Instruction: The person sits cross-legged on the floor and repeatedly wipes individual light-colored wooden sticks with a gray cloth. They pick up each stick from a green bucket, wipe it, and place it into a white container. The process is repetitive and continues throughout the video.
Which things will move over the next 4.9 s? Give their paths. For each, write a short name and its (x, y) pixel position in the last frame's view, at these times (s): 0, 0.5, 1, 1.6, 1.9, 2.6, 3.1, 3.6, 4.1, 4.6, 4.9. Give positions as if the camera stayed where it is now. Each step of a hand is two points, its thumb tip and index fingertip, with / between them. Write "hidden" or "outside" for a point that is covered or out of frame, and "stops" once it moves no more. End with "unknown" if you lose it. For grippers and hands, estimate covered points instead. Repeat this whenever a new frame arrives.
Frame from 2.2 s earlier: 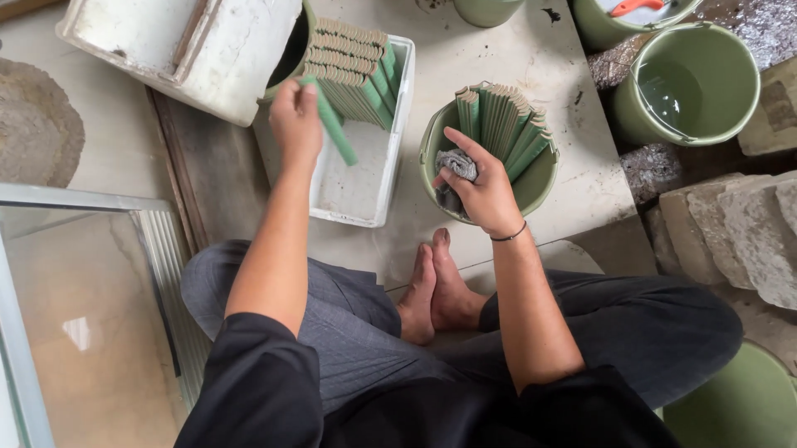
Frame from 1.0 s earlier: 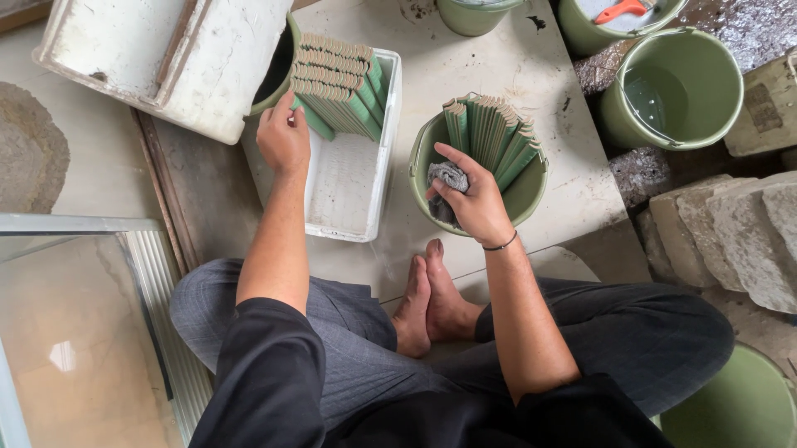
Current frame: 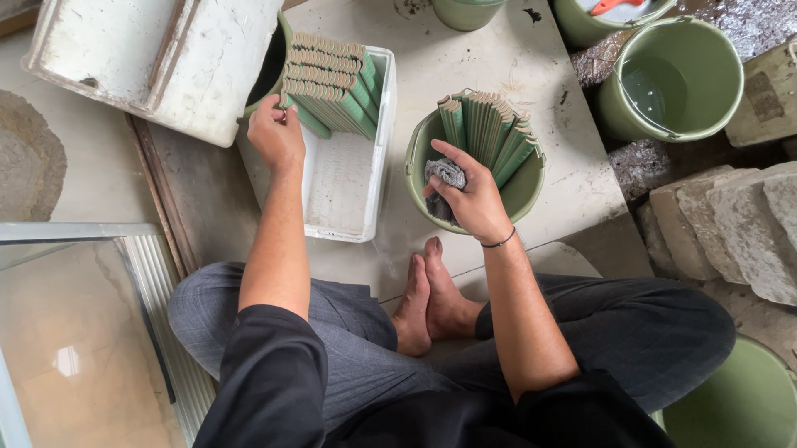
gray cloth: (443, 180) (586, 149) (575, 151) (548, 149) (534, 154) (531, 148) (486, 154) (424, 195) (448, 179) (455, 177) (464, 171)
green and tan stick: hidden (454, 129) (461, 133) (463, 195) (510, 164) (501, 186) (484, 167) (435, 219) (347, 154) (380, 143) (353, 152)
left hand: (291, 108)/(277, 98) (428, 136)/(430, 123) (470, 156)/(467, 142) (462, 179)/(471, 174) (500, 204)/(507, 199) (470, 232)/(475, 212) (460, 215)/(469, 210) (408, 151)/(420, 167) (274, 114)/(299, 112) (418, 179)/(437, 148) (383, 141)/(401, 131)
right hand: (434, 181)/(433, 140) (643, 138)/(622, 107) (630, 135)/(599, 109) (599, 134)/(557, 112) (582, 138)/(538, 121) (537, 140)/(513, 137) (474, 151)/(504, 116) (427, 192)/(442, 136) (439, 176)/(443, 139) (445, 173)/(437, 156) (448, 173)/(457, 142)

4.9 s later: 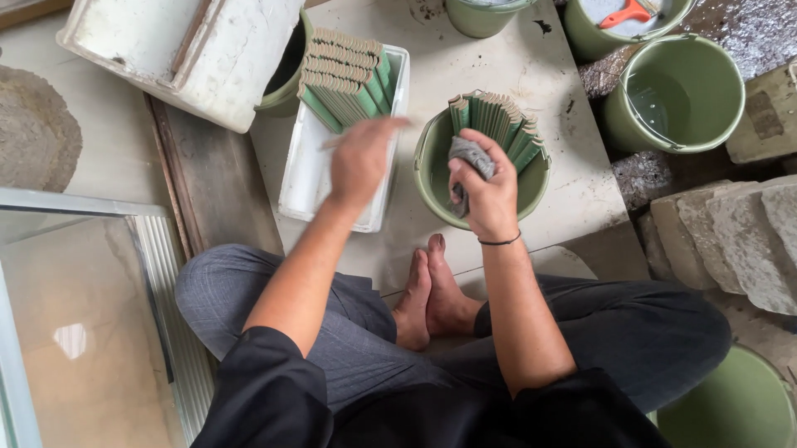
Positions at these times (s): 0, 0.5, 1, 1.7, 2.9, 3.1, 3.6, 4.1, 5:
gray cloth: (470, 162) (486, 159) (481, 158) (608, 162) (550, 156) (550, 150) (532, 145) (544, 152) (444, 184)
green and tan stick: (365, 133) (326, 112) (325, 112) (331, 108) stops
green and tan stick: hidden hidden hidden (463, 126) (478, 176) (515, 145) (512, 170) (511, 186) (444, 205)
left hand: (393, 129)/(411, 121) (319, 114)/(311, 107) (314, 114)/(295, 105) (468, 140)/(469, 102) (477, 167)/(484, 155) (509, 205)/(513, 203) (481, 212)/(489, 217) (483, 231)/(485, 223) (432, 143)/(432, 163)
right hand: (454, 163)/(463, 133) (477, 149)/(487, 131) (472, 150)/(482, 131) (653, 146)/(642, 127) (581, 127)/(553, 118) (594, 134)/(563, 110) (522, 142)/(555, 106) (561, 134)/(549, 120) (431, 193)/(465, 125)

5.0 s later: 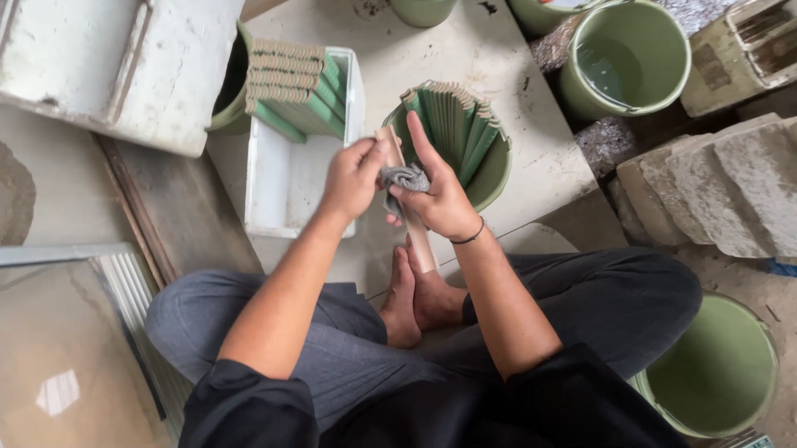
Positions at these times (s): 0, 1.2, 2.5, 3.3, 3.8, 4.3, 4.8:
gray cloth: (403, 183) (463, 159) (436, 162) (449, 157) (497, 138) (531, 133) (531, 131)
green and tan stick: (407, 203) (303, 134) (279, 125) (281, 127) (281, 123) stops
green and tan stick: hidden hidden hidden hidden (412, 118) (418, 113) (432, 146)
left hand: (386, 142)/(390, 162) (318, 129)/(332, 111) (276, 124)/(256, 107) (272, 117)/(274, 131) (306, 122)/(300, 123) (421, 137)/(417, 98) (432, 137)/(437, 120)
right hand: (392, 194)/(414, 121) (452, 153)/(461, 109) (426, 159)/(430, 127) (440, 149)/(444, 121) (497, 123)/(512, 96) (547, 112)/(563, 88) (561, 106)/(544, 92)

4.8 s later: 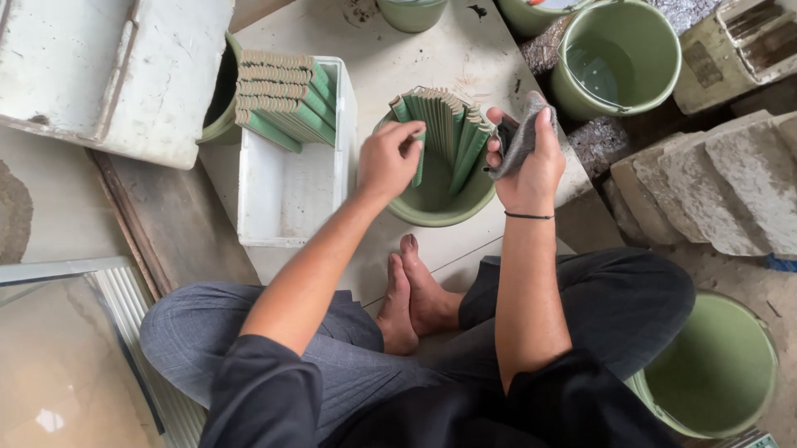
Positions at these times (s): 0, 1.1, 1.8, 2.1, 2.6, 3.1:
gray cloth: (518, 137) (501, 131) (508, 131) (450, 144) (370, 196) (397, 175)
green and tan stick: (418, 156) (480, 162) (479, 168) (445, 144) (309, 139) (229, 151)
left hand: (421, 144)/(425, 127) (450, 227)/(461, 197) (455, 217)/(442, 241) (418, 170)/(403, 197) (295, 112)/(323, 117) (193, 106)/(217, 74)
right hand: (547, 112)/(530, 98) (488, 128)/(522, 88) (518, 115)/(533, 90) (438, 144)/(465, 104) (350, 218)/(349, 157) (381, 182)/(378, 147)

